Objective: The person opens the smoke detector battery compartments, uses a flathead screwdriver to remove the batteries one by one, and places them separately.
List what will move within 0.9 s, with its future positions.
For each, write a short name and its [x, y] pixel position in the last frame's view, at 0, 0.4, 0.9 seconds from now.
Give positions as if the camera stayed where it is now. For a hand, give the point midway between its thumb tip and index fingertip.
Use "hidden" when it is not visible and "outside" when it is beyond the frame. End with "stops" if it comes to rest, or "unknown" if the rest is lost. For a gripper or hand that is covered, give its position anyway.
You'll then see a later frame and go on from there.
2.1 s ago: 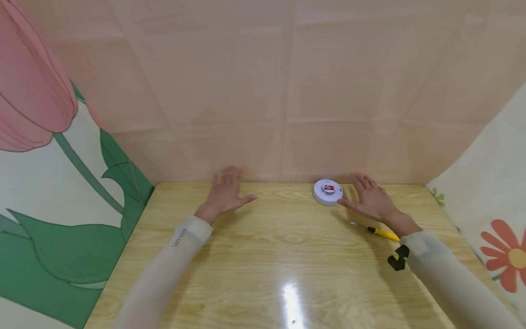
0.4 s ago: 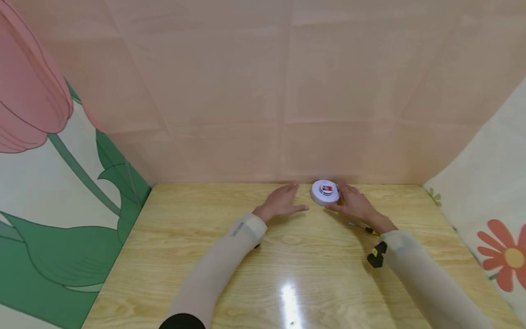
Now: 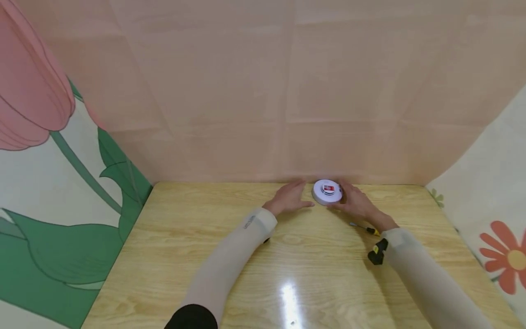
left hand: [320, 193] [327, 194] [332, 193]

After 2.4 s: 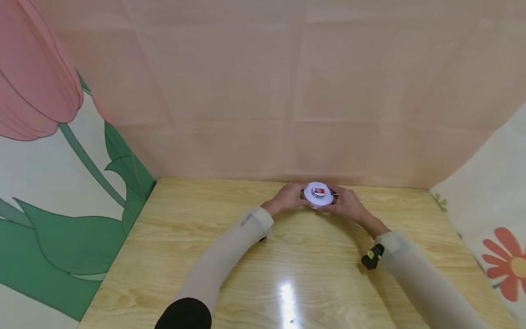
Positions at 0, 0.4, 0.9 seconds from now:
round white smoke detector: [318, 195] [310, 198] [303, 205]
left hand: [323, 195] [314, 198] [305, 205]
right hand: [332, 198] [324, 201] [317, 207]

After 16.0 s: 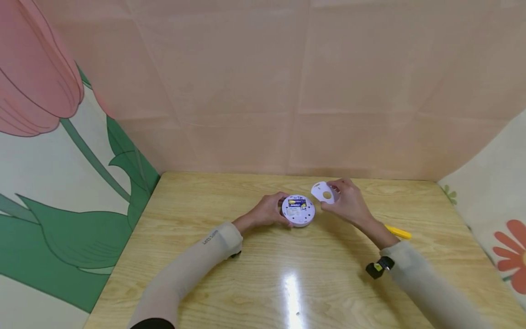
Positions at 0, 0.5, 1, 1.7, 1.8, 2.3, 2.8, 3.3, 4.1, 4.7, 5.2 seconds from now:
white oval mounting plate: [326, 194] [350, 188] [374, 187] [396, 197] [398, 198] [405, 205] stops
right hand: [334, 195] [358, 188] [380, 189] [403, 198] [404, 199] [411, 206] [412, 206] [413, 206] [405, 201] [394, 215] [387, 223]

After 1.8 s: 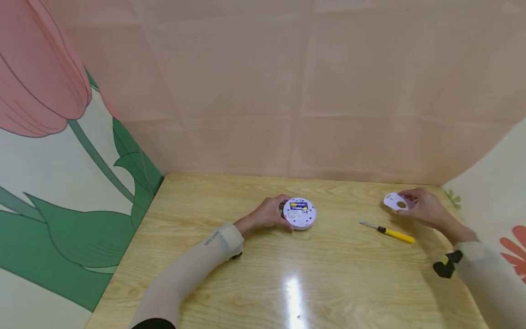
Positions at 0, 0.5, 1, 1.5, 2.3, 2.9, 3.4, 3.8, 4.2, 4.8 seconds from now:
white oval mounting plate: [400, 203] [407, 210] stops
right hand: [407, 204] [414, 211] [415, 211] [415, 210] [408, 206] [396, 219] [389, 227] [389, 230] [390, 229] [393, 227]

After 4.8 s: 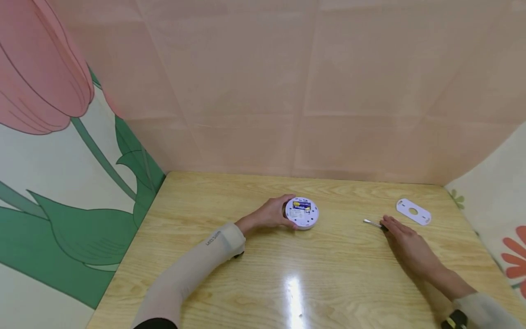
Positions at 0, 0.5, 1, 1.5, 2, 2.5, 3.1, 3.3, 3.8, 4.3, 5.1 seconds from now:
yellow-handled flathead screwdriver: [385, 228] [389, 224] [388, 224] [389, 222] [384, 217] [377, 210] [365, 205] [362, 204] [355, 201] [345, 199] [334, 199]
right hand: [395, 227] [397, 224] [396, 225] [393, 224] [387, 219] [379, 212] [367, 208] [363, 205] [357, 203] [348, 202] [339, 203]

